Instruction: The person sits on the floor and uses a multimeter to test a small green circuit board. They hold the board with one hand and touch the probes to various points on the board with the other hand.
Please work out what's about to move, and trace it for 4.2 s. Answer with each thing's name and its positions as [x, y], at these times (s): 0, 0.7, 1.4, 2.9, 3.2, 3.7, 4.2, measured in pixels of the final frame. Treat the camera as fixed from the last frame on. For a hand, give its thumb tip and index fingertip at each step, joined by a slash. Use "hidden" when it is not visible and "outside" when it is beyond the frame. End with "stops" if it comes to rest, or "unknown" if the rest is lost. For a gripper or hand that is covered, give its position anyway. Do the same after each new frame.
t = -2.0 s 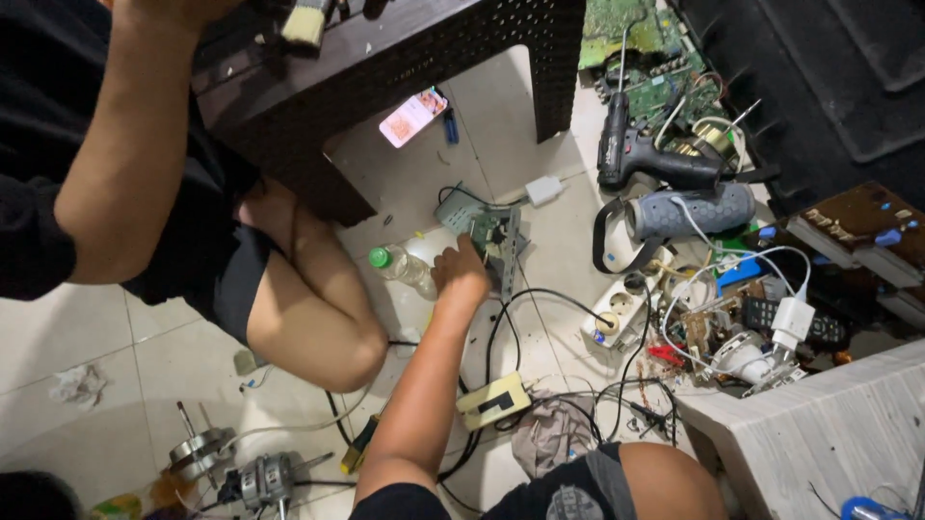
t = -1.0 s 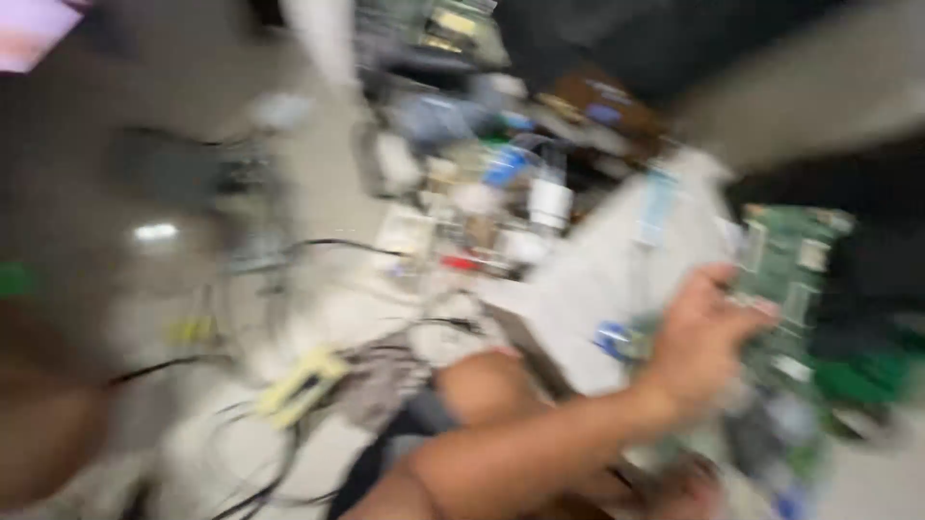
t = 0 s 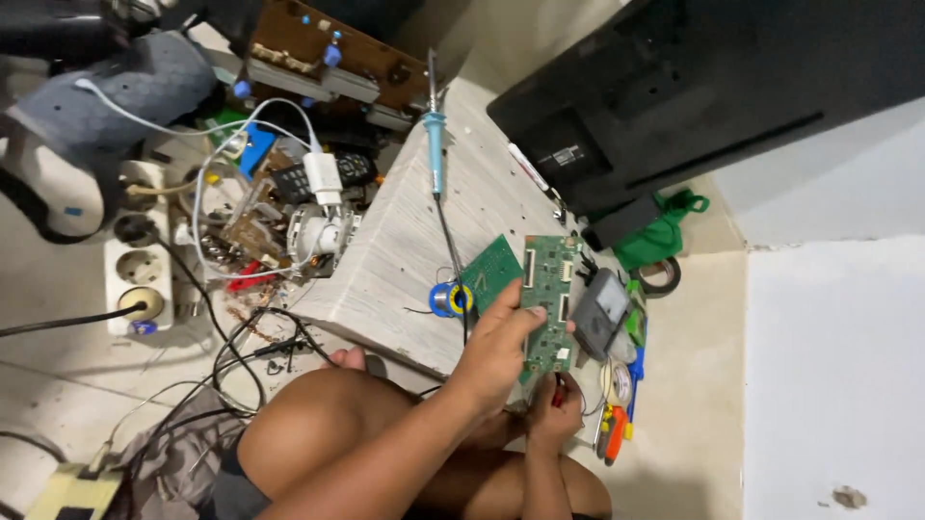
small green circuit board: [549, 303] [555, 296] [539, 285] [511, 279] [523, 337] [533, 376] [551, 381]
red multimeter probe: [558, 394] [556, 395] [555, 392] [556, 332] [597, 427] outside outside
black multimeter probe: [559, 380] [558, 379] [553, 376] hidden [604, 408] [586, 508] hidden
left hand: [540, 311]/[556, 286] [548, 309]/[553, 279] [530, 314]/[538, 264] [492, 304]/[492, 251] [500, 346]/[510, 301] [505, 370]/[524, 350] [520, 370]/[538, 361]
right hand: [553, 377]/[563, 374] [551, 375]/[558, 371] [548, 375]/[561, 368] [529, 330]/[571, 306] [577, 425]/[606, 399] outside/[586, 486] outside/[565, 506]

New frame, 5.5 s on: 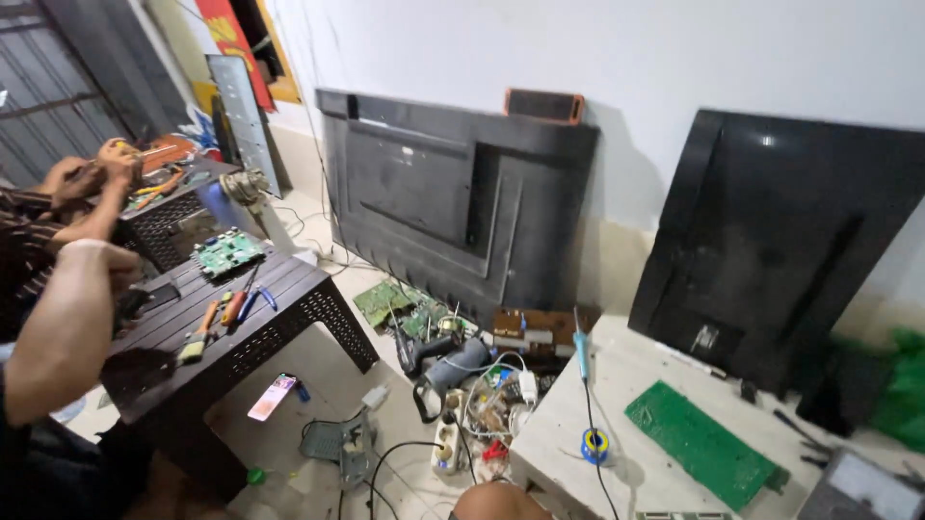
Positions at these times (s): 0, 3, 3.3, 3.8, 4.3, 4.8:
black multimeter probe: hidden hidden [631, 495] [641, 463] [639, 490] [627, 501]

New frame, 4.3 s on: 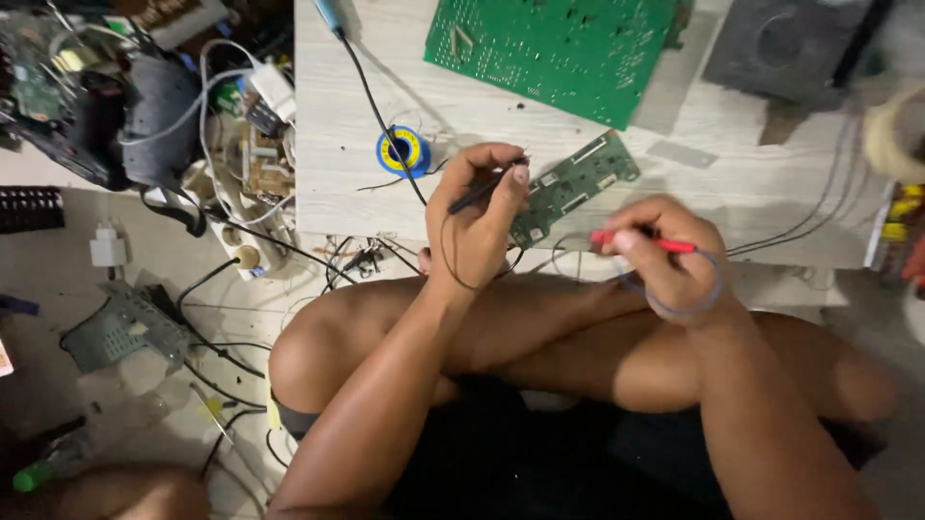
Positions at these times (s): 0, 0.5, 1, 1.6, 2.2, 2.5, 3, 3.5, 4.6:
small green circuit board: [569, 188] [569, 188] [569, 188] [582, 159] [588, 159] [592, 160] stops
red multimeter probe: [646, 243] [656, 228] [629, 224] [630, 205] [627, 197] [634, 184] stops
black multimeter probe: [483, 188] [472, 210] [506, 207] [512, 184] [535, 208] stops
left hand: [520, 170]/[513, 153] [503, 204]/[492, 183] [533, 206]/[531, 185] [539, 180]/[540, 160] [560, 194]/[551, 187] stops
right hand: [620, 234]/[606, 231] [631, 218]/[630, 209] [599, 217]/[601, 208] [601, 194]/[602, 188] [601, 194]/[604, 185] [601, 178]/[604, 174] [600, 182]/[603, 177] [602, 178]/[604, 173] [604, 174]/[603, 170]

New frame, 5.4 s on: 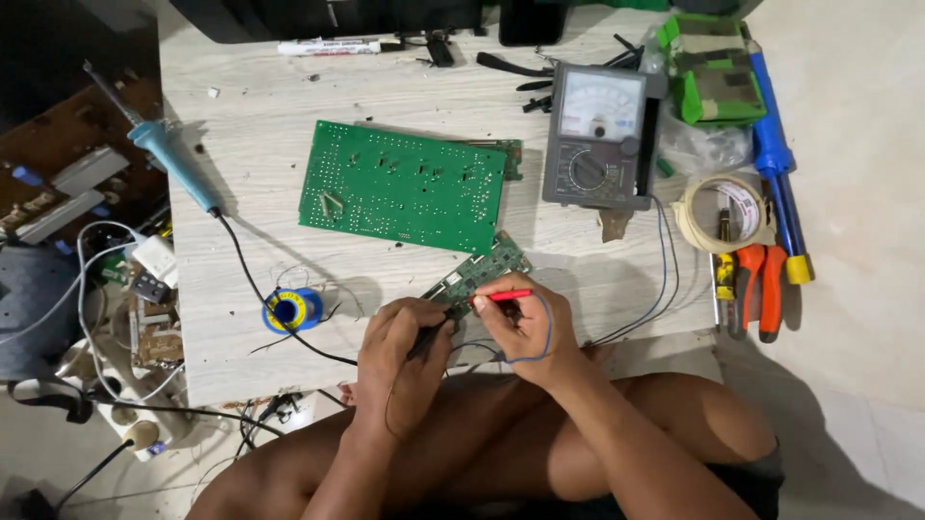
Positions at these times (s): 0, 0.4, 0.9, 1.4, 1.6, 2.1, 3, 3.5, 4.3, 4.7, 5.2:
red multimeter probe: [502, 296] [506, 296] [503, 298] [504, 298] [503, 298] [504, 296] [524, 304] [514, 310] [509, 312] [501, 316] [495, 314]
black multimeter probe: [428, 337] [427, 339] [425, 339] [424, 338] [425, 338] [426, 338] [409, 341] [422, 344] [396, 334] stops
left hand: [446, 327]/[440, 325] [452, 326]/[441, 324] [449, 323]/[439, 322] [447, 322]/[439, 322] [449, 324]/[439, 323] [449, 323]/[439, 321] [433, 330]/[420, 319] [444, 334]/[432, 329] [414, 332]/[402, 323] [414, 335]/[401, 324] [423, 328]/[409, 320]
right hand: [480, 302]/[480, 298] [481, 298]/[482, 292] [481, 296]/[480, 293] [480, 297]/[479, 294] [480, 296]/[478, 293] [480, 296]/[480, 292] [499, 302]/[500, 297] [492, 306]/[492, 301] [485, 311]/[485, 305] [474, 313]/[476, 308] [475, 305]/[474, 297]

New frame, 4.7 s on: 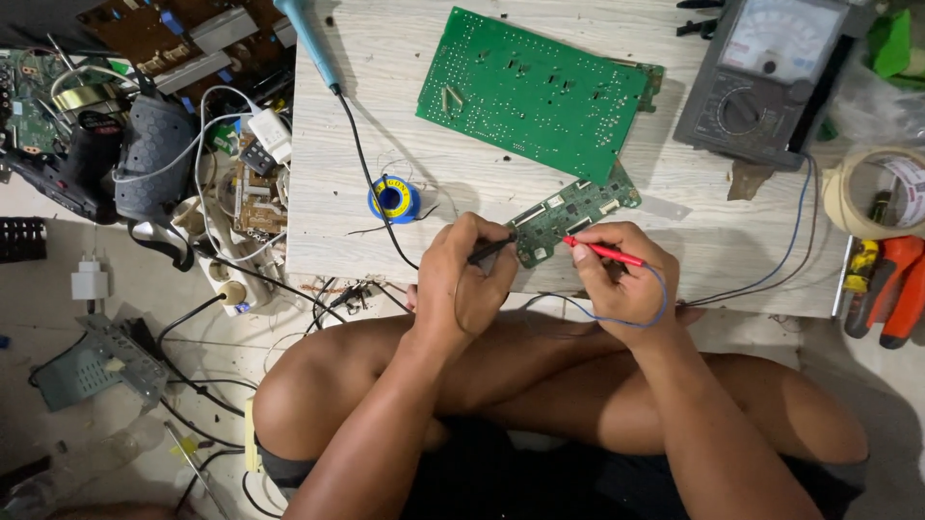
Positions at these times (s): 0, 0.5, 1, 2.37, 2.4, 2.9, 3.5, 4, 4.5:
small green circuit board: [572, 214] [571, 216] [566, 226] [561, 230] [560, 230] [563, 228] [551, 232] [548, 230] [543, 235]
red multimeter probe: [604, 251] [603, 245] [684, 221] [621, 252] [621, 252] [611, 258] [623, 244] [604, 247] [614, 260]
black multimeter probe: [491, 248] [500, 248] [503, 260] [496, 255] [495, 255] [507, 258] [514, 266] [534, 288] [515, 266]
left hand: [511, 251]/[501, 238] [523, 245]/[512, 234] [528, 257]/[516, 242] [514, 248]/[512, 238] [515, 250]/[513, 238] [524, 253]/[522, 242] [534, 264]/[531, 250] [556, 293]/[555, 271] [540, 262]/[537, 243]
right hand: [576, 243]/[579, 238] [583, 233]/[584, 224] [657, 208]/[661, 203] [597, 243]/[599, 237] [596, 242]/[598, 236] [589, 250]/[590, 242] [597, 236]/[595, 230] [574, 248]/[577, 234] [569, 280]/[593, 234]

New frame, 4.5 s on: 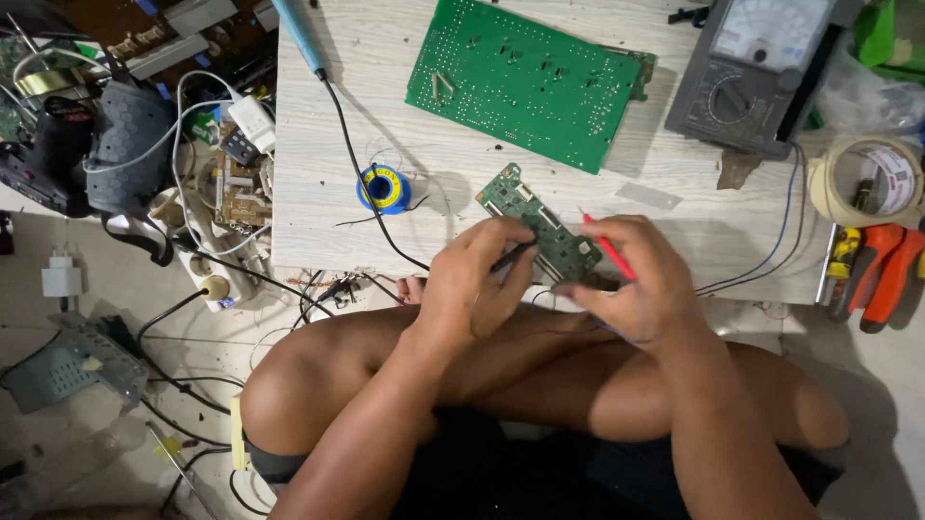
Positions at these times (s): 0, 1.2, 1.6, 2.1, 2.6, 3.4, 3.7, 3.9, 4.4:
small green circuit board: [538, 225] [539, 219] [540, 221] [541, 234] [539, 231] [550, 229] [551, 237] [552, 229] [556, 231]
black multimeter probe: [510, 257] [523, 234] [527, 240] [525, 246] [525, 245] [524, 243] stops
left hand: [535, 253]/[532, 233] [545, 231]/[542, 223] [547, 239]/[543, 227] [547, 243]/[547, 232] [547, 244]/[548, 232] [545, 239]/[547, 228] stops
right hand: [564, 271]/[589, 224] [599, 230]/[598, 223] [602, 223]/[602, 217] [596, 241]/[597, 236] [589, 237]/[590, 233] [589, 232]/[589, 232] [588, 233]/[585, 232] [588, 228]/[585, 226] [582, 226]/[580, 220]

